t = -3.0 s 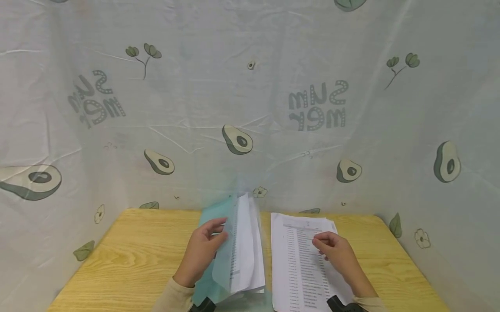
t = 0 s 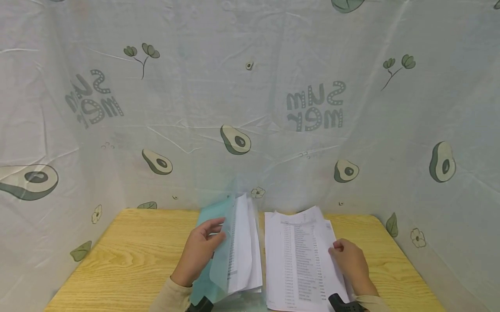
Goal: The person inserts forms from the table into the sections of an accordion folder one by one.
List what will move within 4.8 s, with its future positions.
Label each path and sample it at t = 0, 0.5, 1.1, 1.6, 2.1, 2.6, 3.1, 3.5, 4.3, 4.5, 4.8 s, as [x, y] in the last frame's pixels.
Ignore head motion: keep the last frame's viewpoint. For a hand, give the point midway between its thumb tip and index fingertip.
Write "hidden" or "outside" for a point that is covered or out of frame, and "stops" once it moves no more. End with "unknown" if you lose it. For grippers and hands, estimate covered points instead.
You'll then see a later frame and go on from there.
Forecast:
white printed form: [302, 257] [303, 256] [302, 250] [305, 245] [308, 244] [303, 244] [298, 246] [297, 247] [301, 243] stops
right hand: [337, 248] [338, 239] [335, 235] [338, 232] [342, 231] [337, 232] [331, 233] [331, 234] [334, 231] stops

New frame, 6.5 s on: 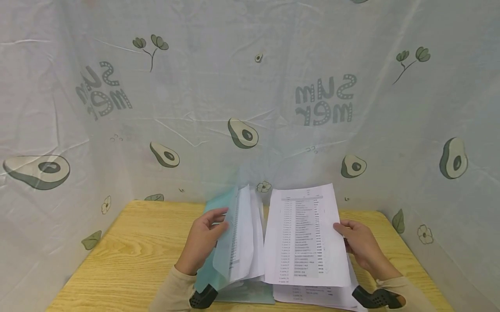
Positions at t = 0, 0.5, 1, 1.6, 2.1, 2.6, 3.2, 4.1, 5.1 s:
white printed form: [305, 234] [303, 238] [306, 243] [303, 244] [302, 243] [308, 242] [307, 247] [303, 244] [295, 246]
right hand: [339, 224] [336, 227] [338, 229] [337, 231] [337, 235] [344, 238] [340, 244] [334, 245] [322, 246]

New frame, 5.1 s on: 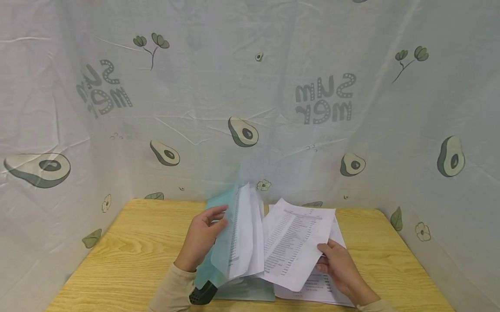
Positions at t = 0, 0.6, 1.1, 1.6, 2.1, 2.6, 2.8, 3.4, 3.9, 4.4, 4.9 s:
white printed form: [295, 244] [287, 245] [278, 245] [273, 245] [269, 242] [267, 242] [268, 241] [266, 241] [261, 238] [260, 239] hidden
right hand: [321, 244] [312, 244] [301, 243] [294, 238] [283, 233] [274, 230] [278, 235] [279, 243] [273, 240] stops

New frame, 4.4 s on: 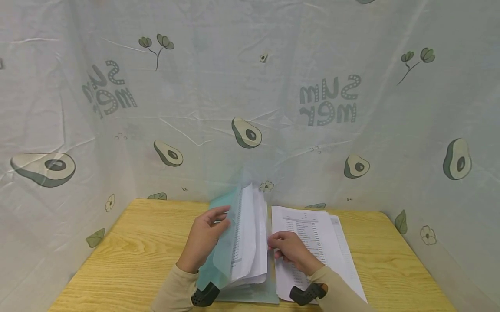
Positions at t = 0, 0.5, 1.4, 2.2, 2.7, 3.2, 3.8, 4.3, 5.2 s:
white printed form: [310, 251] [310, 251] [310, 251] [307, 253] [308, 253] [313, 253] [316, 237] [323, 242] [324, 238]
right hand: [272, 242] [275, 242] [335, 240] [340, 253] [341, 252] [347, 246] [353, 241] [358, 250] [358, 248]

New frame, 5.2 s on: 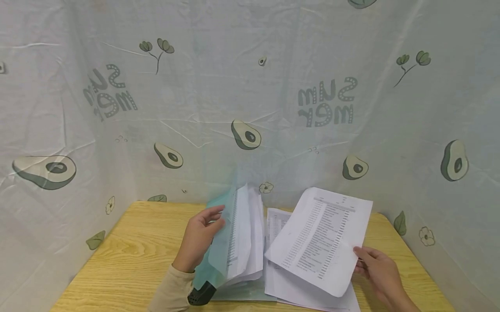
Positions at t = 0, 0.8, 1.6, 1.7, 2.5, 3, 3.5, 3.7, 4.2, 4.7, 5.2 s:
white printed form: [323, 238] [314, 243] [292, 248] [290, 248] [279, 247] [275, 245] [273, 246] [270, 246] [269, 247] [266, 248] [264, 247]
right hand: [357, 249] [346, 250] [325, 252] [322, 252] [310, 249] [305, 244] [294, 241] [288, 242] [276, 243] stops

